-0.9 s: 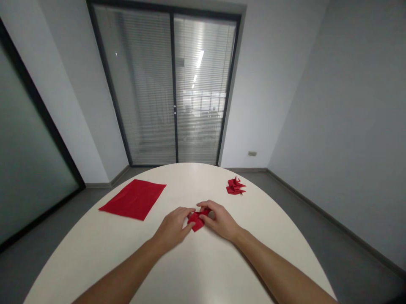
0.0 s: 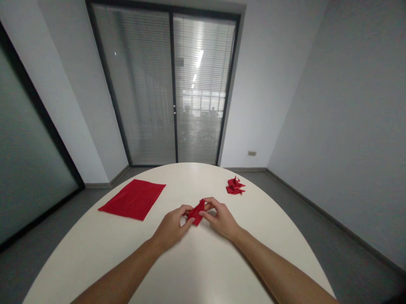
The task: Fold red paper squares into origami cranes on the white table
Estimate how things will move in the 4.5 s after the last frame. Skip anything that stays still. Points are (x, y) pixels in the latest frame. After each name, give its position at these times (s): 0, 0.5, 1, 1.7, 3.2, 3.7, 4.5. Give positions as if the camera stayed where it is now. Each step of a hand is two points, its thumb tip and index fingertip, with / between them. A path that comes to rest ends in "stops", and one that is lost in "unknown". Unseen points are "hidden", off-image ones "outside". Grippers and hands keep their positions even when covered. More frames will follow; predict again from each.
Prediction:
right hand: (200, 212)/(200, 203) (200, 213)/(198, 202) (200, 216)/(200, 204) (197, 225)/(196, 207) (199, 212)/(202, 209) (200, 213)/(199, 214) (199, 215)/(198, 212)

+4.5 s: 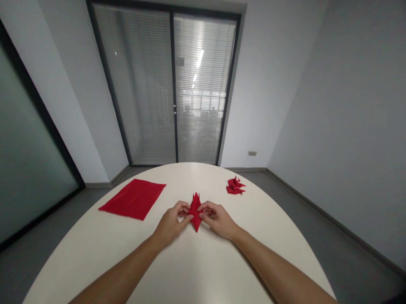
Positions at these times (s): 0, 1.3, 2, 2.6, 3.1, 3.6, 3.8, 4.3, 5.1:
right hand: (198, 215)/(197, 212) (200, 213)/(198, 214) (198, 214)/(197, 215) (200, 211)/(199, 212) (202, 210)/(200, 196) (205, 206)/(201, 200) (205, 206)/(203, 206) stops

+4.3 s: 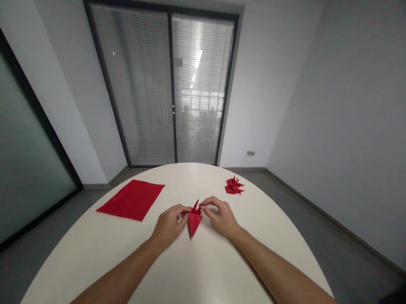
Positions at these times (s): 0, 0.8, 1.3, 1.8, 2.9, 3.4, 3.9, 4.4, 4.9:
red origami crane: (194, 219) (194, 218) (194, 218) (194, 218) (194, 216) (195, 217) (192, 213) (194, 211) (193, 209)
left hand: (187, 214)/(192, 212) (187, 214)/(195, 209) (188, 214)/(196, 209) (188, 215)/(196, 210) (187, 211)/(188, 207) stops
right hand: (203, 207)/(201, 205) (203, 207)/(201, 204) (202, 207)/(201, 205) (201, 210)/(197, 209) (201, 208)/(200, 204) (201, 206)/(199, 209) (200, 217)/(198, 203) (200, 211)/(200, 204) (201, 211)/(201, 204)

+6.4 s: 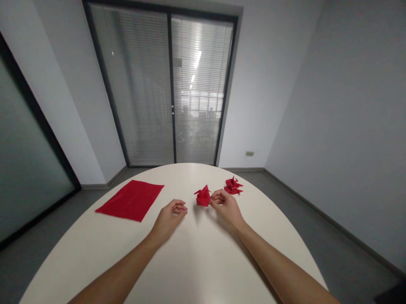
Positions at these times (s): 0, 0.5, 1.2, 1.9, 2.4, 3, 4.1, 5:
red origami crane: (203, 198) (231, 194) (231, 195) (235, 192) stops
red paper square: (132, 200) (132, 200) (132, 200) (131, 202) (177, 218) (199, 226) stops
left hand: (187, 211)/(185, 205) (181, 213)/(180, 207) (182, 212)/(181, 208) (170, 212)/(162, 202) (205, 235)/(214, 232) (194, 227)/(194, 210) (190, 218)/(189, 204) (190, 219)/(190, 205)
right hand: (208, 201)/(211, 198) (237, 197)/(240, 196) (232, 198)/(238, 191) (213, 210)/(209, 204) (202, 213)/(195, 209) (200, 217)/(194, 202) (195, 236)/(197, 205) (195, 229)/(196, 204)

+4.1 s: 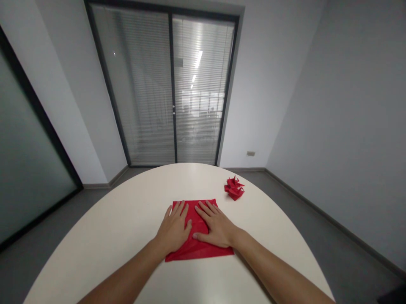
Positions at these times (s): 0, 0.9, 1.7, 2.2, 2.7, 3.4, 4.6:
red paper square: (196, 226) (196, 228) (196, 226) (196, 227) (192, 228) (193, 223) (189, 212)
left hand: (188, 220)/(188, 206) (189, 221)/(189, 207) (183, 214)/(179, 202) (191, 222)/(193, 209) (182, 218)/(178, 204) (187, 222)/(188, 207) (188, 229)/(190, 216)
right hand: (193, 239)/(196, 207) (193, 232)/(195, 206) (190, 232)/(194, 207) (192, 240)/(193, 207) (199, 246)/(200, 206) unknown

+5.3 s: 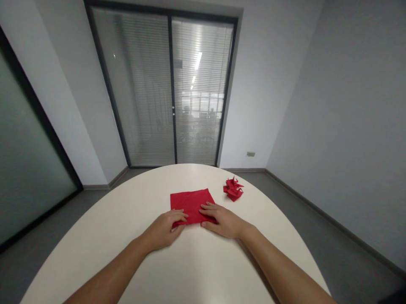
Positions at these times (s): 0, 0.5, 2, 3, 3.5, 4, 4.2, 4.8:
left hand: (183, 226)/(190, 221) (177, 209)/(180, 214) (191, 227)/(194, 211) (190, 221)/(192, 210) (183, 217)/(191, 215) (184, 217)/(192, 214) (181, 212)/(187, 208) (184, 212)/(188, 211)
right hand: (202, 225)/(197, 211) (208, 213)/(208, 217) (207, 209)/(204, 192) (198, 226)/(197, 205) (202, 224)/(198, 206) (206, 221)/(195, 212) (208, 213)/(200, 206) (206, 203)/(206, 196)

